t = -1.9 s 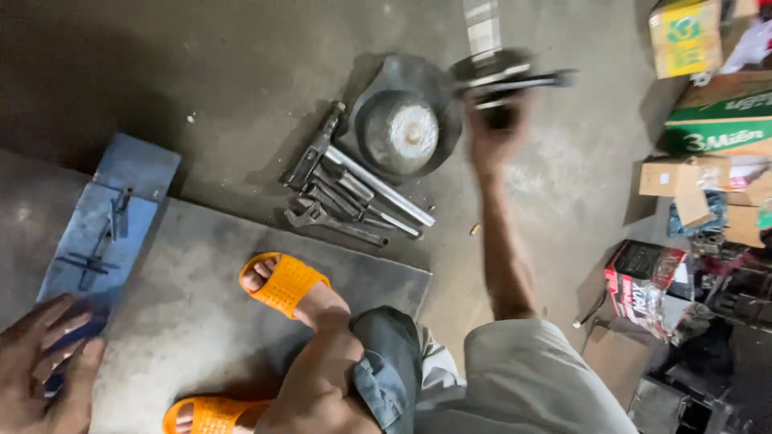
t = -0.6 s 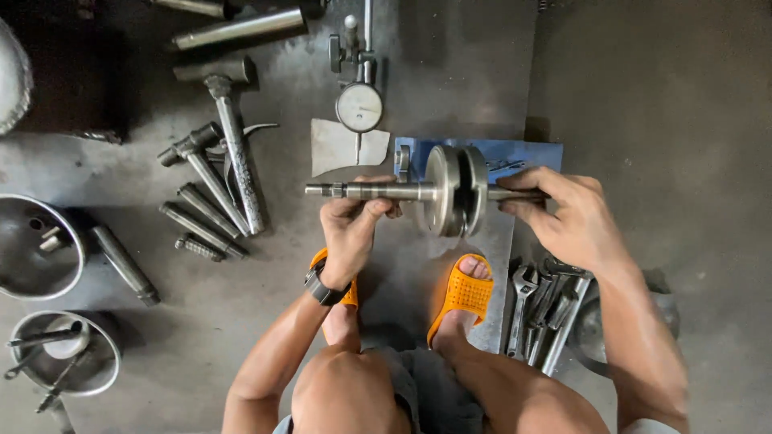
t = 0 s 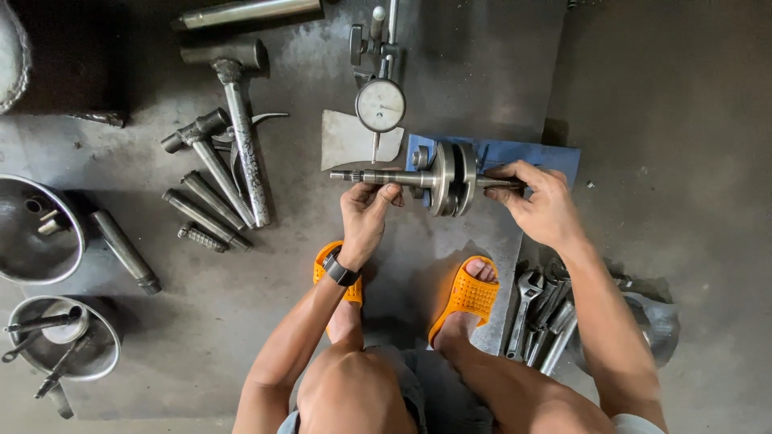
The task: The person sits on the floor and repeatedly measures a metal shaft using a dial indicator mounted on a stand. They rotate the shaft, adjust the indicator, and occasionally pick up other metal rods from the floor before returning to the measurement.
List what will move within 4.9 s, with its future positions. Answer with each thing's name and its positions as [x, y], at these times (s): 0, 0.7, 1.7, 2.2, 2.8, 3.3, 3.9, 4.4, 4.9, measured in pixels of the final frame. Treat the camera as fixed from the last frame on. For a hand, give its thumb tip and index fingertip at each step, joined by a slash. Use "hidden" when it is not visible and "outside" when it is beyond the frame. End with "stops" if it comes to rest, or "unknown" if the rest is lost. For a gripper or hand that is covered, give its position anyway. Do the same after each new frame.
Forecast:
left hand: [397, 182]/[397, 191] [401, 229]/[400, 218] [404, 231]/[407, 223] stops
right hand: [487, 186]/[487, 178] [499, 173]/[497, 194] [491, 189]/[500, 178] [502, 177]/[500, 197] [492, 191]/[502, 156] [490, 199]/[504, 170] [494, 200]/[506, 158] [516, 169]/[504, 163] [522, 164]/[501, 164]

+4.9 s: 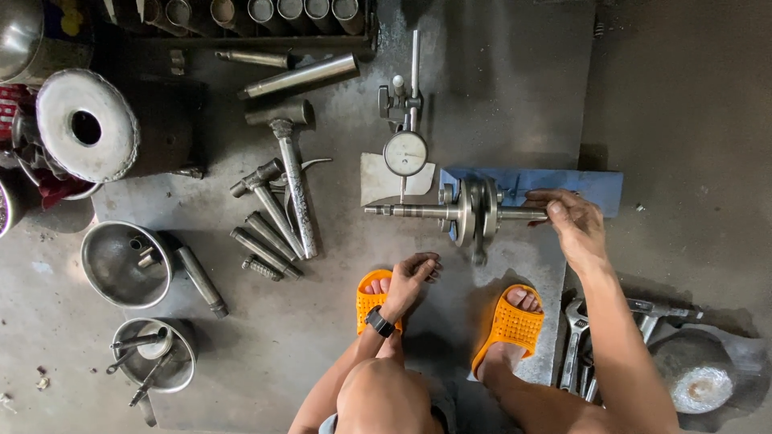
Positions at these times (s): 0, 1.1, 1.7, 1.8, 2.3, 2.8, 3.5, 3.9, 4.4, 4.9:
steel crankshaft with connecting rod: [476, 212] [480, 212] [482, 212] [481, 212] [482, 212] [480, 213] [478, 214] [476, 212] [504, 284] [632, 302]
left hand: [435, 260]/[438, 257] [397, 126]/[384, 78] [403, 122]/[384, 79] [401, 124]/[384, 80] [397, 126]/[384, 79] [396, 226]/[393, 215] [421, 263]/[422, 254] [428, 215]/[426, 212] [426, 232]/[471, 237] [700, 265]/[698, 251]
right hand: [542, 198]/[524, 197] [543, 208]/[529, 197] [550, 209]/[540, 202] [547, 210]/[534, 203] [531, 221]/[529, 212] [550, 203]/[532, 200] [540, 217]/[534, 192] [524, 219]/[528, 208] [544, 303]/[532, 301] [615, 315]/[665, 295]

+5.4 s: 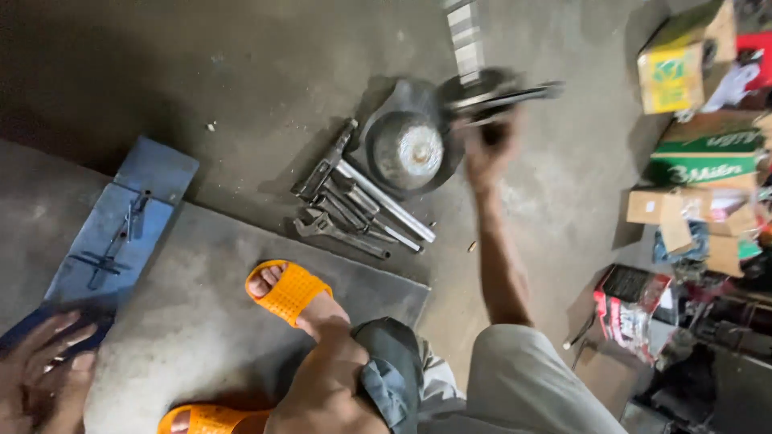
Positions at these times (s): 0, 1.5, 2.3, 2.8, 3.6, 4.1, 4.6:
steel crankshaft with connecting rod: [482, 96] outside [29, 373] [50, 356] [54, 353] [40, 364] [50, 356]
left hand: [91, 353]/[65, 320] outside outside [146, 394]/[143, 380] [141, 392]/[142, 375] stops
right hand: [462, 122]/[481, 126] [2, 398]/outside [31, 328]/[56, 322] [51, 327]/[71, 322] [56, 313]/[78, 317] [63, 338]/[27, 311] [31, 305]/[76, 304]

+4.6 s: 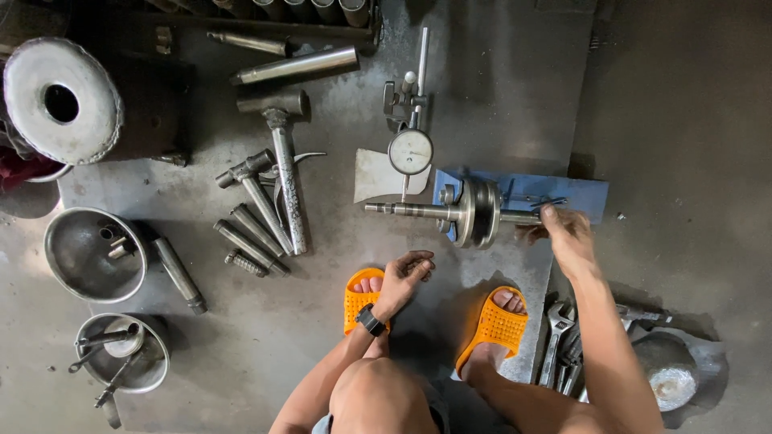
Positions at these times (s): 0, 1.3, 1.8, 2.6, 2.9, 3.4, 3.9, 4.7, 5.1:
steel crankshaft with connecting rod: [478, 213] [480, 214] [485, 214] [481, 216] [479, 215] [479, 216] [473, 214] [565, 345] [487, 271]
left hand: [430, 262]/[433, 255] [392, 129]/[384, 72] [396, 125]/[386, 76] [392, 130]/[386, 76] [389, 131]/[385, 76] [390, 130]/[385, 78] [391, 128]/[383, 71] [398, 183]/[432, 176] [430, 212]/[482, 190]
right hand: [538, 203]/[529, 220] [536, 215]/[527, 207] [551, 213]/[555, 237] [538, 215]/[540, 220] [523, 233]/[527, 209] [528, 230]/[531, 213] [500, 204]/[513, 154] [564, 380]/[561, 361] [596, 285]/[571, 293]

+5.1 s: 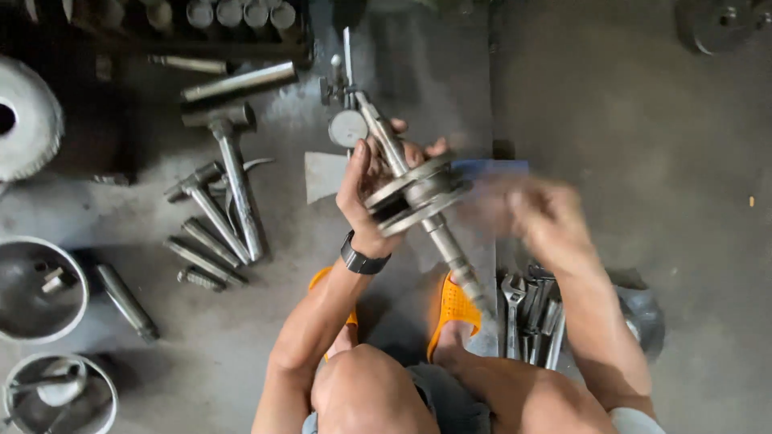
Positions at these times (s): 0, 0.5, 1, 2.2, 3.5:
dial indicator on magnetic stand: [347, 128] [347, 128] [347, 128] [353, 149] [374, 151]
left hand: [359, 142]/[399, 120] [383, 197]/[381, 188] [381, 186]/[381, 185] [332, 119]/[326, 76] [351, 128]/[342, 78]
right hand: [499, 183]/[486, 200] [469, 185]/[467, 173] [456, 183]/[454, 172] [500, 175]/[489, 180] [489, 180]/[491, 192]

